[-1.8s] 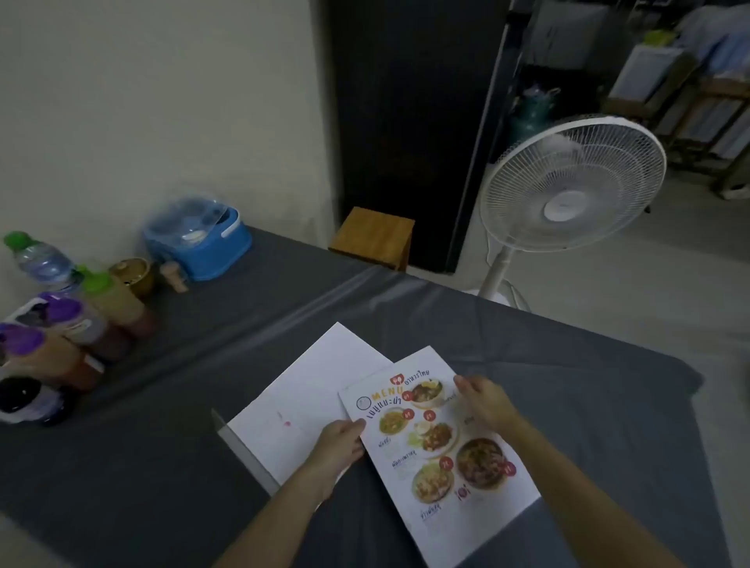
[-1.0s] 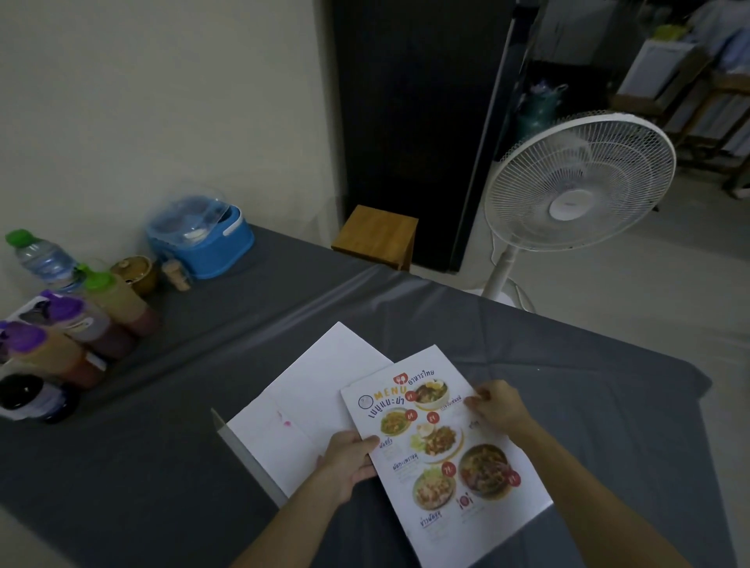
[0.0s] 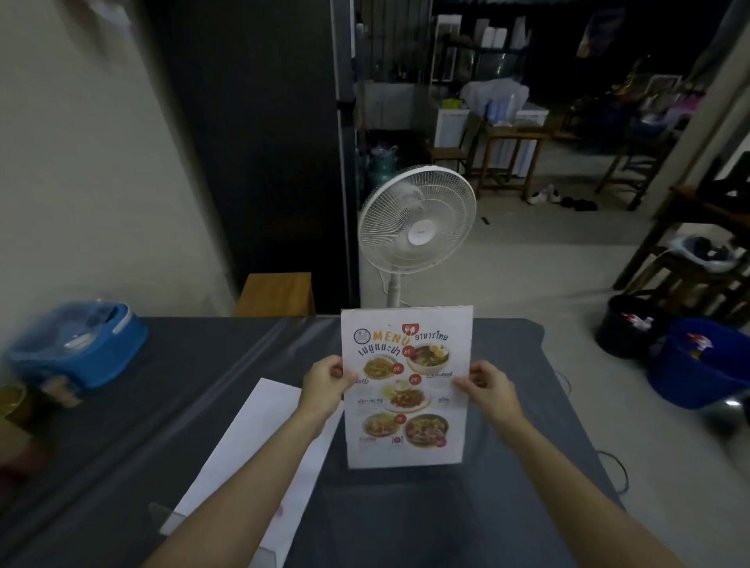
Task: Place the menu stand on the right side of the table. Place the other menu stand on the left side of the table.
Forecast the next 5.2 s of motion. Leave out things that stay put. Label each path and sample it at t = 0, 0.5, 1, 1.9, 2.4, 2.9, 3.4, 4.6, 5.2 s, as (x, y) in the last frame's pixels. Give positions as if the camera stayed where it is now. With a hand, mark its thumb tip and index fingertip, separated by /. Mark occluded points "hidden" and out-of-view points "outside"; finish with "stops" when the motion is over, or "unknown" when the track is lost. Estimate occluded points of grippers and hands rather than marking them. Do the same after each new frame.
Thai food menu stand: (407, 391) (405, 401) (408, 409) stops
left hand: (354, 372)/(353, 372) (354, 387)/(353, 386) (355, 399)/(357, 395) (331, 456)/(322, 424) (293, 473)/(281, 440) (230, 483)/(216, 459) (212, 460)/(208, 433) (233, 444)/(222, 442) (238, 449)/(225, 449)
right hand: (456, 379)/(464, 381) (454, 386)/(460, 385) (457, 398)/(464, 399) (416, 483)/(460, 446) (335, 494)/(374, 447) (285, 501)/(317, 465) (257, 476)/(310, 460) (310, 447)/(323, 465) (323, 436)/(313, 448)

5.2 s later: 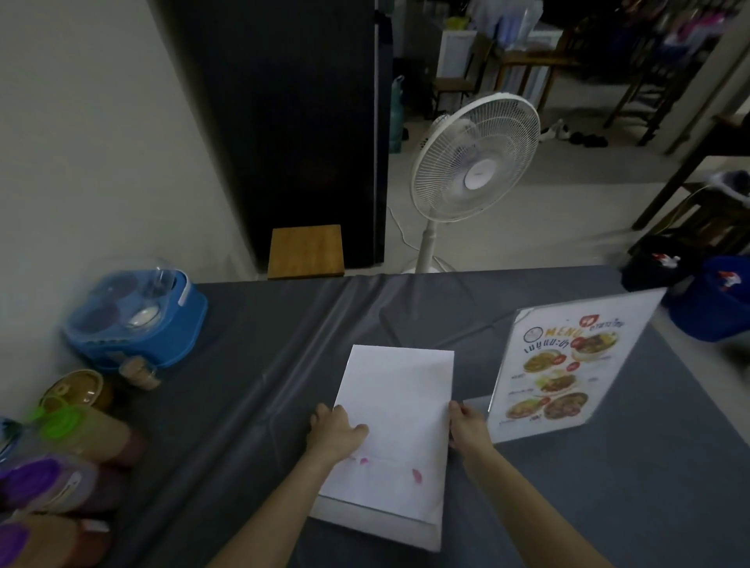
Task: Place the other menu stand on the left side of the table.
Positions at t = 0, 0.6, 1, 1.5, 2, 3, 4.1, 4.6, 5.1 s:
Chinese food menu stand: (391, 433) (366, 402) (386, 428) (380, 406) (384, 397) (348, 333) (231, 262) stops
left hand: (365, 423)/(343, 422) (398, 409)/(401, 393) (385, 403)/(395, 391) (337, 407)/(343, 392) (325, 382)/(330, 377) (271, 301)/(271, 297) (168, 239)/(169, 240) (177, 234)/(178, 237) (172, 262)/(171, 261)
right hand: (454, 403)/(443, 416) (416, 378)/(396, 390) (411, 404)/(404, 420) (441, 367)/(438, 366) (445, 365)/(442, 363) (411, 285)/(406, 290) (273, 231)/(273, 234) (287, 235)/(281, 232) (287, 248)/(292, 243)

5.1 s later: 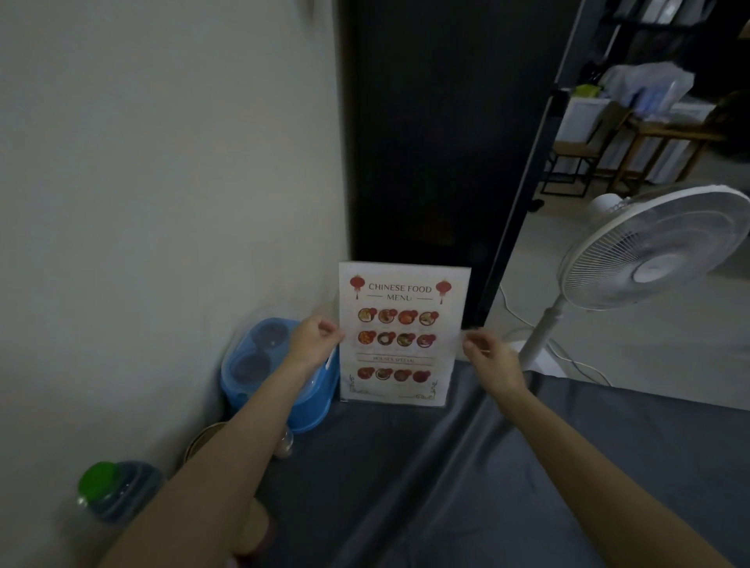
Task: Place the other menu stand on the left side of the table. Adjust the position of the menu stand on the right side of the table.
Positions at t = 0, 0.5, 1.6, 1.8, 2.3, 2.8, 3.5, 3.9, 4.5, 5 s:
left hand: (342, 332)/(338, 329) (421, 439)/(414, 415) outside outside outside outside outside outside outside outside
right hand: (468, 341)/(468, 334) (478, 453)/(478, 429) outside outside outside outside outside outside outside outside

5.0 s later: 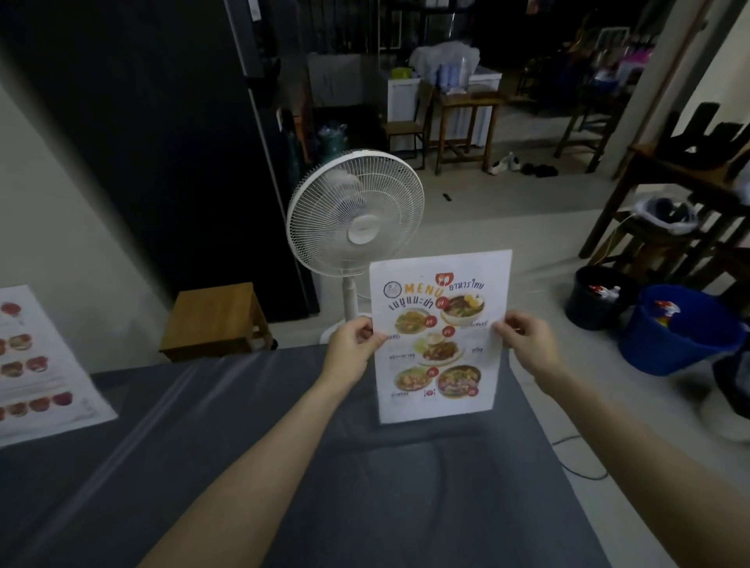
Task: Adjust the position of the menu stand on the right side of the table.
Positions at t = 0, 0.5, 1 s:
Thai food menu stand: (438, 341) (448, 311) (449, 313)
left hand: (386, 334)/(386, 334) (401, 309)/(399, 311) (405, 311)/(403, 311)
right hand: (497, 324)/(492, 326) (497, 298)/(494, 299) (497, 300)/(494, 301)

